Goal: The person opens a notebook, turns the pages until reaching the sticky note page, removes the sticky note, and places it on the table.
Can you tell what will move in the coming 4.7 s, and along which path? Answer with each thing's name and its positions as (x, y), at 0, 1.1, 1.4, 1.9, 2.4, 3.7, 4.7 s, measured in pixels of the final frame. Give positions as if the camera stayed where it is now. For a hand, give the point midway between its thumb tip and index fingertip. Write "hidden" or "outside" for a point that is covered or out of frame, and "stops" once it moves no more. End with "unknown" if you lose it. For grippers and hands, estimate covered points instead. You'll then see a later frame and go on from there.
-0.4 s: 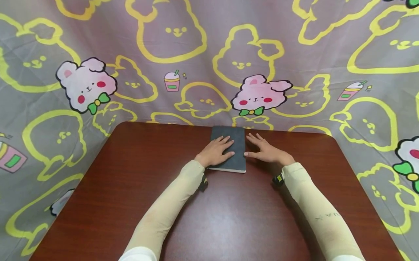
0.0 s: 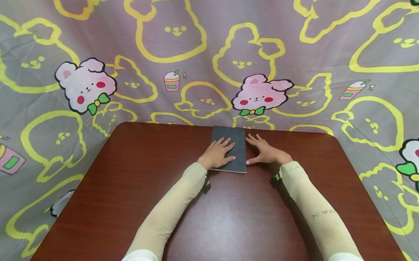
dark blue notebook with white pages: (228, 149) (229, 149) (228, 148) (228, 145) (227, 147) (224, 148) (211, 147)

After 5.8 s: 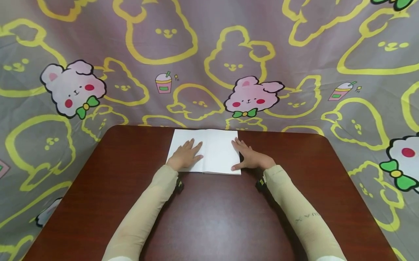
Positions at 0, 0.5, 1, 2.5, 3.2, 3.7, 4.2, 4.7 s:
left hand: (201, 149) (201, 150) (201, 149) (214, 169) (210, 169) (208, 169) (204, 168) (201, 167)

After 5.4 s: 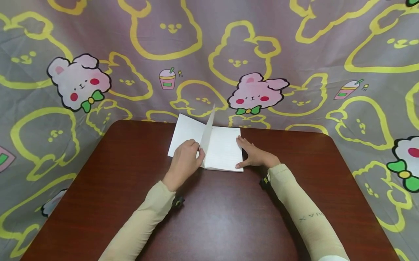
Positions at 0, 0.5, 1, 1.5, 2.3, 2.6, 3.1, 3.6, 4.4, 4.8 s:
left hand: (198, 151) (190, 147) (177, 153) (170, 161) (172, 160) (187, 154) (205, 147) stops

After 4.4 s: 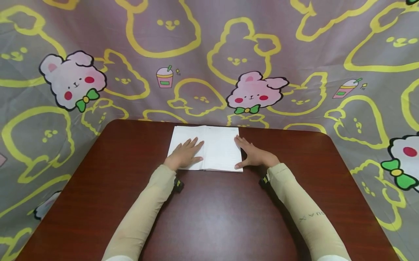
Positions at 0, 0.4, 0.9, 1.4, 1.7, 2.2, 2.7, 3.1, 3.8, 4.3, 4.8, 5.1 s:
left hand: (202, 150) (203, 150) (203, 152) (212, 163) (214, 169) (213, 169) (211, 167) (206, 165) (204, 164) (203, 152) (193, 142) (188, 145)

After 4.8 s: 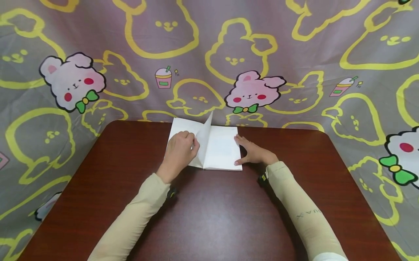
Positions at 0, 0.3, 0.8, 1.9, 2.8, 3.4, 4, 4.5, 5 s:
left hand: (192, 142) (188, 144) (175, 151) (167, 163) (177, 154) (202, 143) (200, 144) unknown

